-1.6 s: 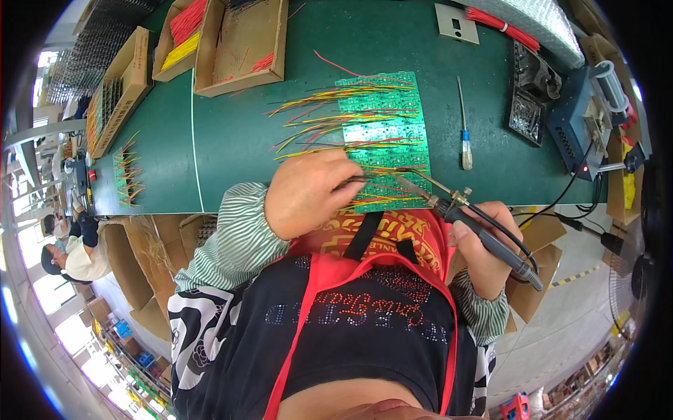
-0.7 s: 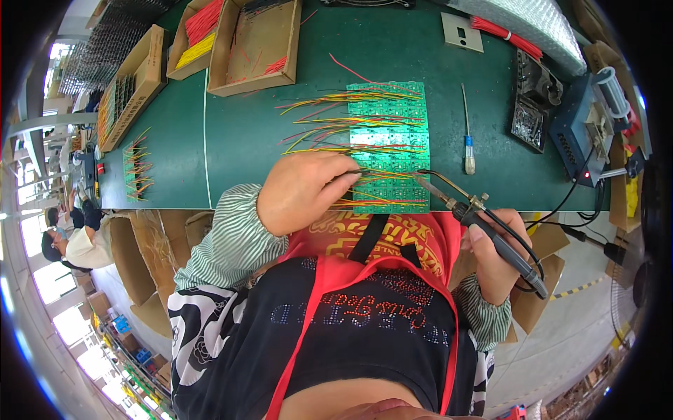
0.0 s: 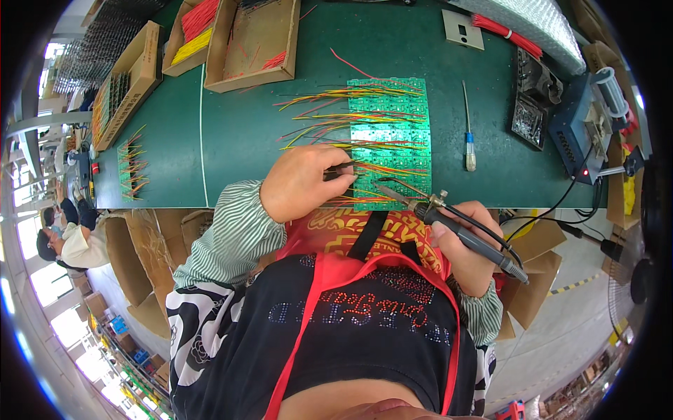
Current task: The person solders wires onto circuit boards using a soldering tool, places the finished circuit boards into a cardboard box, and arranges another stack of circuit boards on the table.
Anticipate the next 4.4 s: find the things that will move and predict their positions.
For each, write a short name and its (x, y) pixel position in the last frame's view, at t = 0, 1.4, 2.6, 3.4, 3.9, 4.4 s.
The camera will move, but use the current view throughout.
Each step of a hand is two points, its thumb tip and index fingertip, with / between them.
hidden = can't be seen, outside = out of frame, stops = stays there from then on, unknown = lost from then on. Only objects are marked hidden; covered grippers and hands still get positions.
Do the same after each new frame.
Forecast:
soldering iron with solder feeder: (454, 230) (467, 230) (477, 231) (477, 231) (487, 217) (455, 195)
bunch of short black wires: (339, 169) (345, 169) (345, 156) (385, 176) (378, 168) hidden
left hand: (350, 180)/(343, 170) (351, 168)/(346, 160) (351, 157)/(344, 151) (391, 182)/(382, 174) (383, 179)/(378, 169) (247, 141)/(246, 128)
right hand: (434, 228)/(443, 217) (449, 229)/(457, 219) (458, 230)/(467, 220) (462, 230)/(469, 219) (476, 218)/(484, 208) (447, 210)/(460, 187)

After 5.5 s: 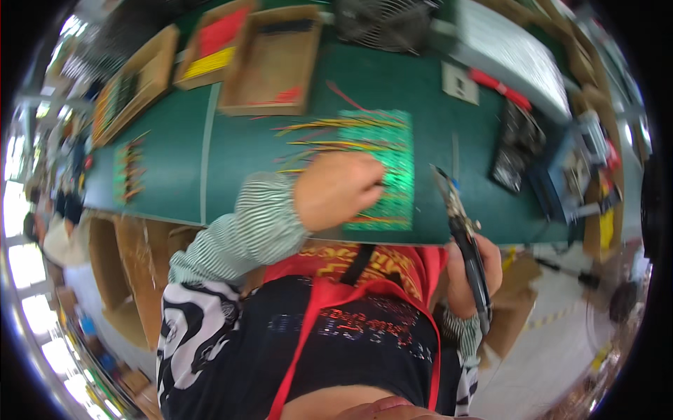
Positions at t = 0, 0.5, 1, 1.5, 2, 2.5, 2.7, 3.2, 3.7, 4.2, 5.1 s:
soldering iron with solder feeder: (463, 239) (476, 269) (468, 259) (469, 259) (469, 258) (473, 267) (469, 276) (429, 279) (424, 271) (433, 275) (440, 275)
bunch of short black wires: hidden (395, 199) (393, 197) (394, 196) (394, 197) (394, 198) (360, 190) (336, 221) (337, 220) (338, 221) (356, 222)
left hand: (379, 196)/(373, 188) (398, 207)/(394, 199) (398, 205)/(393, 197) (397, 204)/(393, 197) (397, 205)/(392, 197) (397, 205)/(392, 198) (360, 194)/(356, 189) (345, 228)/(340, 219) (345, 228)/(338, 220) (344, 227)/(339, 219) (364, 227)/(358, 220)
right hand: (449, 251)/(470, 238) (460, 266)/(472, 256) (452, 257)/(463, 248) (454, 257)/(465, 249) (453, 256)/(463, 248) (459, 268)/(469, 259) (454, 274)/(465, 265) (413, 281)/(424, 271) (407, 272)/(415, 262) (417, 276)/(427, 265) (424, 274)/(434, 264)

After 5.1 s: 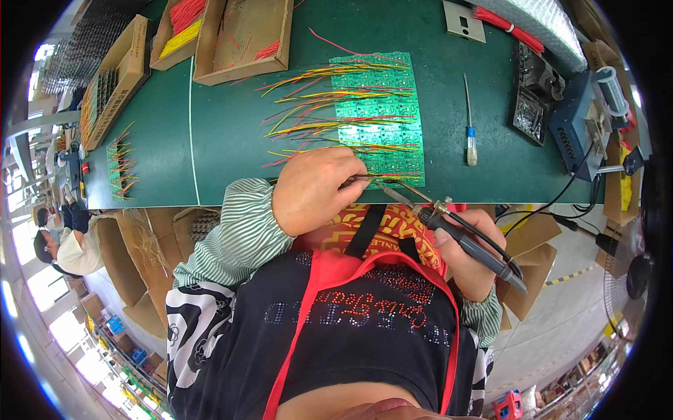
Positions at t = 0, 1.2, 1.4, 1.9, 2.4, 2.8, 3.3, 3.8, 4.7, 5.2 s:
soldering iron with solder feeder: (456, 233) (473, 235) (471, 232) (479, 236) (486, 237) (485, 234) (489, 236) (494, 227) (502, 194) (499, 194)
bunch of short black wires: (354, 180) (377, 179) (377, 179) (377, 178) (407, 179) (406, 178) (405, 179) (308, 141) hidden hidden
left hand: (364, 184)/(357, 177) (381, 185)/(374, 178) (382, 185)/(375, 178) (381, 184)/(375, 177) (398, 185)/(393, 177) (400, 185)/(393, 178) (400, 185)/(393, 178) (323, 145)/(316, 140) (275, 46)/(268, 40) (274, 66)/(270, 62)
right hand: (438, 232)/(449, 221) (457, 233)/(466, 223) (456, 232)/(465, 221) (464, 237)/(475, 225) (477, 237)/(484, 228) (473, 233)/(480, 224) (479, 236)/(487, 227) (487, 229)/(494, 218) (495, 192)/(499, 188) (492, 188)/(497, 183)

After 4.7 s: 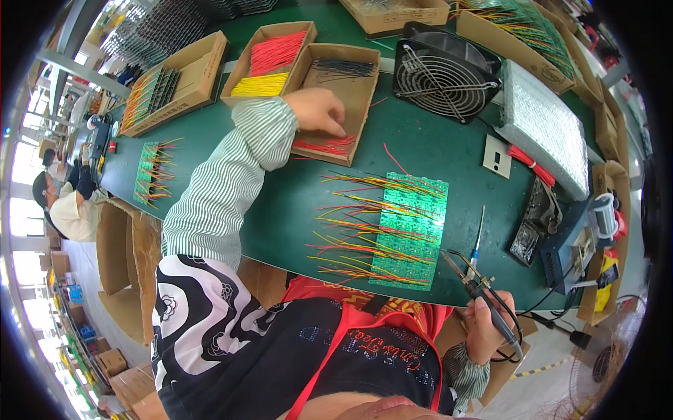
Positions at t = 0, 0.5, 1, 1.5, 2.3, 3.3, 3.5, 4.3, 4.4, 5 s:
soldering iron with solder feeder: (486, 301) (484, 301) (486, 304) (483, 303) (485, 299) (463, 243) (465, 240) (457, 241) (455, 240) (465, 240)
bunch of short red wires: hidden (342, 149) (344, 140) (338, 129) (338, 115) (433, 289) (429, 254) (375, 182) stops
left hand: (340, 134)/(334, 124) (334, 152)/(331, 146) (332, 143)/(331, 137) (337, 135)/(334, 135) (340, 123)/(339, 123) (428, 297)/(430, 294) (422, 259)/(421, 253) (382, 190)/(377, 185) stops
right hand: (481, 299)/(485, 296) (480, 296)/(484, 293) (480, 303)/(486, 296) (479, 301)/(484, 295) (479, 296)/(486, 290) (450, 239)/(464, 225) (454, 241)/(468, 229) (441, 236)/(447, 227) (439, 234)/(447, 226) (451, 237)/(458, 230)

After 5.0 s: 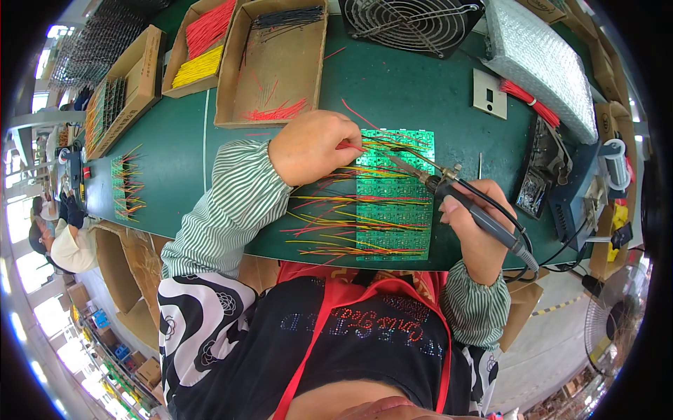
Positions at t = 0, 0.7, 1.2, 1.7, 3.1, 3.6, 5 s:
soldering iron with solder feeder: (464, 204) (470, 208) (471, 205) (484, 210) (495, 211) (503, 218) (454, 231)
bunch of short red wires: (348, 145) (371, 145) (370, 147) (393, 147) (413, 147) (414, 147) (347, 173)
left hand: (358, 154)/(352, 148) (377, 153)/(370, 148) (376, 153)/(369, 149) (396, 155)/(390, 148) (415, 155)/(408, 149) (415, 155)/(407, 149) (357, 182)/(351, 175)
right hand: (447, 201)/(455, 191) (452, 204)/(458, 194) (456, 201)/(462, 191) (469, 206)/(477, 197) (482, 205)/(489, 197) (492, 212)/(498, 203) (436, 229)/(448, 219)

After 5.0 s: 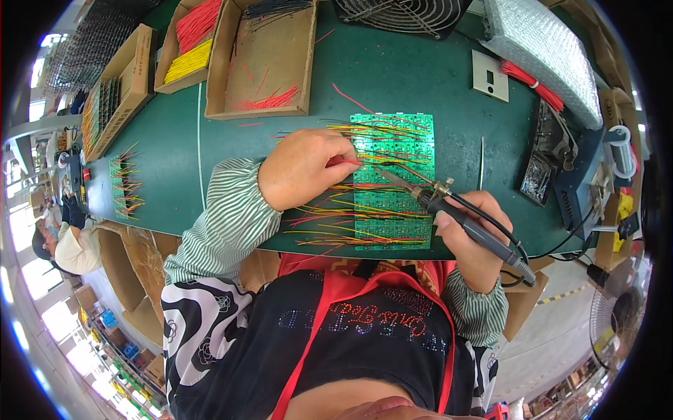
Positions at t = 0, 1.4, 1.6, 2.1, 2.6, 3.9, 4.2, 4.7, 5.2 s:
soldering iron with solder feeder: (456, 217) (478, 223) (483, 223) (480, 222) (496, 227) (471, 250) (451, 248) (444, 243) (460, 252)
bunch of short red wires: (343, 161) (370, 150) (393, 164) (394, 163) (413, 158) (365, 190) (350, 191) (347, 190) (367, 186)
left hand: (353, 169)/(346, 162) (370, 161)/(363, 156) (389, 169)/(381, 162) (393, 169)/(385, 162) (407, 164)/(400, 156) (359, 194)/(357, 187) (353, 197)/(347, 191) (353, 197)/(345, 192) (358, 193)/(353, 187)
right hand: (437, 216)/(449, 206) (461, 223)/(472, 211) (468, 223)/(477, 212) (466, 219)/(474, 209) (483, 225)/(492, 215) (458, 252)/(470, 239) (433, 248)/(444, 237) (428, 243)/(438, 233) (443, 252)/(455, 241)

